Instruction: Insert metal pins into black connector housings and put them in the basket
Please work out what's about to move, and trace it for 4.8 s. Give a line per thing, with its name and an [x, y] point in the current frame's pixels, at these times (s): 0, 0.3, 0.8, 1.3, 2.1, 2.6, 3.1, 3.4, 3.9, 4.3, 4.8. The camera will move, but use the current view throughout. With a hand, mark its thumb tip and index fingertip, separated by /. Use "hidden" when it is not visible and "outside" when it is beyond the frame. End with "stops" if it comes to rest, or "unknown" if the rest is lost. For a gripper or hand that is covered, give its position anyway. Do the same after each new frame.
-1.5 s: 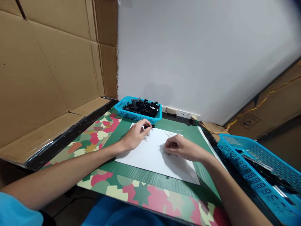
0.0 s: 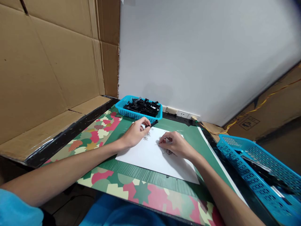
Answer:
black connector housing: [152, 124] [154, 126] [155, 129] [156, 130] [155, 143] [154, 141] [157, 142] [157, 142] [159, 142] [160, 143] [163, 141]
left hand: [150, 128]/[150, 126] [151, 130]/[151, 128] [153, 131]/[153, 130] [154, 133]/[154, 131] [159, 130]/[159, 138] [158, 128]/[159, 133] [159, 129]/[158, 133] [158, 129]/[158, 133] [159, 131]/[159, 133] stops
right hand: [160, 144]/[160, 145] [159, 144]/[157, 146] [165, 151]/[163, 155] [163, 150]/[162, 153] [166, 134]/[164, 135] [163, 132]/[162, 136] [160, 133]/[160, 135] [160, 133]/[160, 135] [158, 133]/[159, 135] [159, 133]/[158, 134] [160, 133]/[156, 131]

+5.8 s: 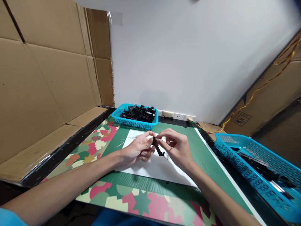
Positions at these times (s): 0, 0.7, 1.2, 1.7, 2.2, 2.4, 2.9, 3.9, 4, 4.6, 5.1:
black connector housing: [158, 148] [160, 152] [162, 150] [157, 144] [156, 142] [156, 143] [152, 132] [151, 136] [149, 138] [146, 138] [150, 137]
left hand: [155, 137]/[155, 138] [157, 140]/[156, 141] [158, 141]/[157, 141] [159, 145]/[155, 146] [158, 144]/[158, 143] [157, 144]/[158, 143] [148, 131]/[148, 130] [149, 129]/[150, 130] [149, 129]/[151, 132] [151, 130]/[153, 137] [154, 141]/[152, 143]
right hand: [158, 138]/[157, 140] [158, 141]/[158, 145] [158, 141]/[157, 145] [155, 147]/[160, 151] [157, 145]/[157, 144] [157, 146]/[157, 145] [160, 149]/[161, 151] [158, 156]/[158, 156] [159, 156]/[159, 157] [157, 152]/[158, 155] [159, 142]/[158, 144]

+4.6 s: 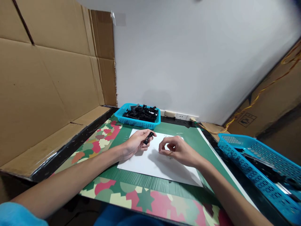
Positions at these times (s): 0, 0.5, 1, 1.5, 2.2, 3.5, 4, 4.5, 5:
black connector housing: [149, 137] [153, 136] [154, 137] [157, 141] [158, 143] [155, 140] [155, 141] [154, 141] [153, 141]
left hand: [154, 130]/[156, 136] [157, 140]/[155, 142] [157, 139]/[159, 142] [159, 145]/[157, 146] [160, 146]/[155, 148] [157, 145]/[161, 144] [158, 147]/[161, 146] [159, 151]/[158, 145] [157, 150]/[158, 145]
right hand: [160, 151]/[161, 154] [162, 142]/[161, 143] [161, 142]/[161, 142] [159, 148]/[158, 150] [159, 151]/[158, 152] [162, 144]/[161, 147] [160, 147]/[159, 150] [160, 147]/[158, 149] [165, 143]/[156, 147]

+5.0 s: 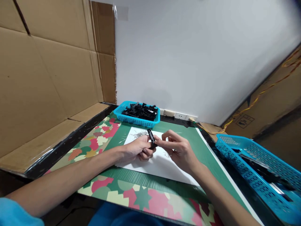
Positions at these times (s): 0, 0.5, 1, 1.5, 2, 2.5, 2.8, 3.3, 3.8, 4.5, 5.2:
black connector housing: [152, 139] [153, 141] [155, 151] [159, 143] [161, 135] [156, 136] [166, 147] [168, 154] [166, 158] [165, 153] [163, 152]
left hand: [157, 149]/[158, 144] [156, 156]/[159, 147] [154, 169]/[157, 158] [159, 146]/[157, 148] [161, 142]/[159, 138] [157, 139]/[157, 135] [161, 146]/[163, 141] [162, 151]/[166, 147] [160, 155]/[166, 156] [159, 153]/[165, 150] [158, 152]/[162, 153]
right hand: [164, 142]/[155, 146] [162, 146]/[153, 138] [167, 144]/[157, 147] [173, 139]/[164, 141] [171, 138]/[164, 137] [167, 140]/[163, 137] [169, 136]/[167, 139] [165, 146]/[165, 150] [162, 151]/[163, 153] [162, 148]/[161, 152] [162, 149]/[161, 152]

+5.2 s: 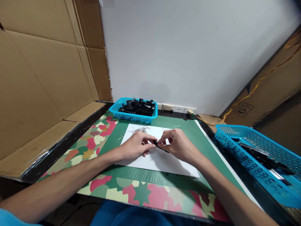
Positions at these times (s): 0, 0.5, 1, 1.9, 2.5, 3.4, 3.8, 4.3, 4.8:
black connector housing: [161, 147] [161, 147] [161, 152] [153, 148] [150, 149] [151, 147] stops
left hand: [156, 146]/[160, 147] [157, 140]/[158, 146] [159, 142]/[159, 145] [157, 136]/[151, 143] [158, 134]/[152, 141] [156, 132]/[151, 140] [155, 132]/[151, 140] [153, 130]/[150, 140] [149, 124]/[155, 139]
right hand: [160, 144]/[159, 147] [162, 141]/[160, 144] [165, 144]/[160, 146] [157, 140]/[157, 142] [157, 140]/[157, 142] [157, 132]/[157, 135] [156, 136]/[154, 138] [155, 136]/[155, 138] [151, 138]/[152, 141]

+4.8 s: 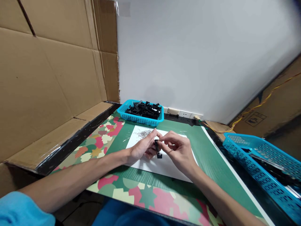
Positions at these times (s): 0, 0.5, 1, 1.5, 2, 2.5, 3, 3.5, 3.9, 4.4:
black connector housing: [158, 149] [159, 151] [158, 151] [160, 146] [159, 140] [161, 142] [161, 141] [158, 141] [157, 142] [156, 143]
left hand: [158, 127]/[162, 143] [159, 129]/[163, 143] [156, 130]/[162, 144] [156, 129]/[158, 141] [163, 141]/[160, 140] [158, 143]/[158, 142] [160, 143]/[156, 141] [157, 143]/[156, 142] [157, 144]/[156, 143] [158, 144]/[157, 145]
right hand: [159, 142]/[159, 144] [161, 143]/[160, 143] [161, 145]/[159, 147] [161, 143]/[160, 137] [167, 142]/[164, 144] [166, 143]/[164, 145] [174, 133]/[163, 131] [169, 132]/[164, 140] [162, 132]/[161, 140] [161, 134]/[161, 142]

